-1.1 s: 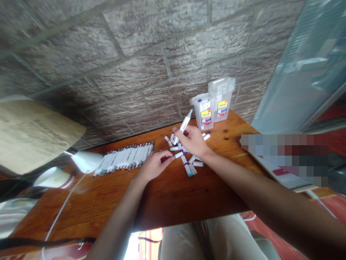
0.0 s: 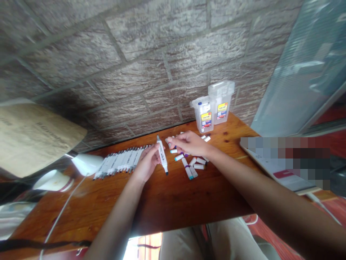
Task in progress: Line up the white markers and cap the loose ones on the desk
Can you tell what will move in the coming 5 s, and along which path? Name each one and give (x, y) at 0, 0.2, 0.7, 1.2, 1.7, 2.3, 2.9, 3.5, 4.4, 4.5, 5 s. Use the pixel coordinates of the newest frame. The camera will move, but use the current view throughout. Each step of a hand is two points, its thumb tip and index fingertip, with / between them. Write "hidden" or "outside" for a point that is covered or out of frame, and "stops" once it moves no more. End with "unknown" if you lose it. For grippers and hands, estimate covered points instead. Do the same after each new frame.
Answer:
white marker: (162, 155) (158, 153) (157, 153) (157, 152) (157, 152) (147, 150) stops
white cap with green end: hidden hidden hidden hidden (182, 138) (168, 169) stops
white cap with dark green end: hidden hidden hidden hidden hidden (183, 138) (183, 138) (183, 138) (183, 139) (182, 139) (176, 150)
left hand: (160, 145)/(163, 149) (155, 144)/(158, 146) (153, 144)/(156, 146) (155, 143)/(156, 146) (155, 143)/(155, 146) (146, 140)/(148, 145) (144, 139)/(147, 144) stops
right hand: (169, 139)/(172, 150) (186, 136)/(183, 139) (194, 140)/(190, 140) (193, 141)/(192, 140) (181, 141)/(179, 140) (172, 170)/(166, 168) (178, 157)/(174, 158) (197, 135)/(198, 134) (186, 140)/(183, 138) (182, 141)/(179, 140) (176, 157)/(170, 151)

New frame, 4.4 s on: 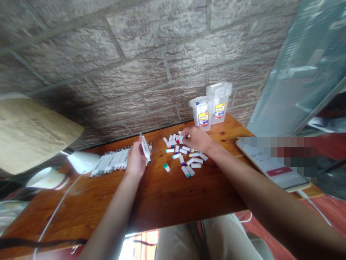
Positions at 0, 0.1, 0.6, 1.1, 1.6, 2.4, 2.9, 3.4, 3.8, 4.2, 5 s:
white cap with dark green end: (182, 139) (181, 139) (175, 149) (173, 161) (171, 162) (171, 158) stops
white cap with green end: (185, 137) (185, 137) (185, 137) (185, 137) (185, 137) (185, 137) (183, 139) (177, 148) (175, 161) (172, 162) (172, 162)
right hand: (185, 140)/(182, 137) (181, 141)/(177, 139) (174, 156)/(168, 150) (175, 163)/(168, 161) (174, 164)/(167, 163) (188, 141)/(183, 140) (185, 141)/(185, 142) (176, 152)/(171, 151) (180, 163)/(171, 161) (179, 159)/(173, 155) (198, 142)/(196, 140)

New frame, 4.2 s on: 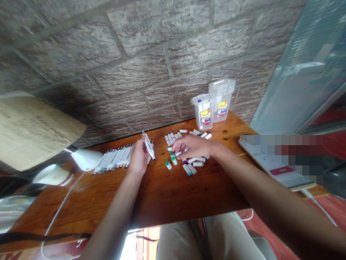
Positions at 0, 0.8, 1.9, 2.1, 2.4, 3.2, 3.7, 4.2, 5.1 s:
white cap with green end: hidden (203, 151) (200, 151) (200, 151) (184, 156) (174, 169) stops
white cap with green end: (197, 132) (197, 132) (197, 132) (197, 132) (197, 132) (197, 132) (197, 132) (194, 130) (172, 148)
right hand: (180, 157)/(175, 153) (200, 140)/(198, 138) (206, 157)/(209, 158) (204, 156)/(207, 157) (188, 159)/(181, 154) (176, 173)/(171, 169) (199, 127)/(198, 128) (196, 132)/(195, 133) (175, 152)/(173, 151)

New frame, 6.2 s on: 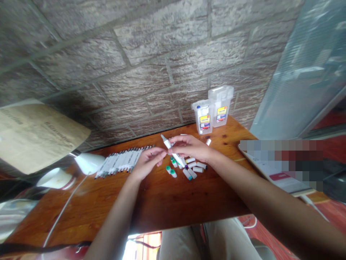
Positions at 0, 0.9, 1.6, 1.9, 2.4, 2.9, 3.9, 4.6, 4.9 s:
white marker: (174, 153) (176, 150) (176, 150) (177, 153) (176, 159) (177, 159) (177, 148) (188, 130) (184, 123)
white cap with green end: (169, 170) (169, 167) (162, 155) (158, 149) (154, 149) (160, 149) (156, 147) (158, 145) (159, 149)
left hand: (167, 154)/(168, 155) (171, 170)/(172, 166) (162, 150)/(161, 154) (158, 144)/(159, 147) (154, 142)/(157, 145) (158, 147)/(160, 143) (158, 146)/(158, 143) (158, 147)/(161, 142) (163, 152)/(163, 145)
right hand: (169, 152)/(167, 146) (171, 149)/(169, 146) (171, 150)/(170, 148) (169, 157)/(170, 154) (169, 163)/(169, 164) (169, 162)/(171, 163) (170, 147)/(168, 145) (184, 123)/(182, 123) (182, 129)/(177, 124)

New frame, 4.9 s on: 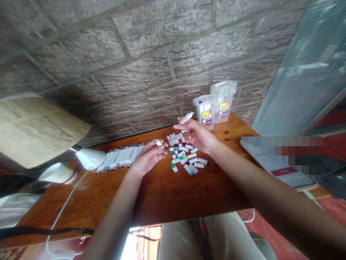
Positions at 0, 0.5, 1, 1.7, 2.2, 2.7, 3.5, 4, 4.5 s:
white marker: (185, 119) (188, 121) (189, 125) (189, 125) (188, 126) (187, 127) (186, 128) stops
left hand: (164, 148)/(165, 142) (168, 146)/(166, 143) (170, 148)/(166, 144) (171, 148)/(166, 145) (171, 148)/(166, 145) (171, 149)/(167, 146) (172, 149)/(169, 147) stops
right hand: (184, 125)/(179, 120) (181, 122)/(182, 130) (179, 125)/(180, 128) (179, 125)/(181, 131) (178, 127)/(182, 134) (178, 126)/(181, 136) (176, 130)/(180, 138) (174, 131)/(180, 139) (173, 132)/(179, 139)

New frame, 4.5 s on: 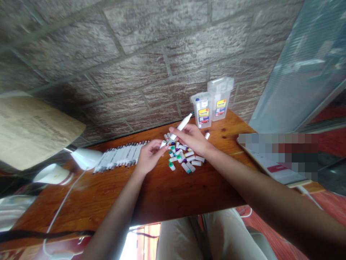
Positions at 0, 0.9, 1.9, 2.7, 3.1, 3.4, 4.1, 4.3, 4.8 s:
white marker: (181, 127) (179, 128) (178, 130) (171, 144) (178, 132) (182, 129) stops
right hand: (169, 129)/(175, 137) (168, 131)/(173, 139) (167, 134)/(172, 142) (164, 151)/(171, 154) (169, 132)/(175, 140) (173, 126)/(181, 134) stops

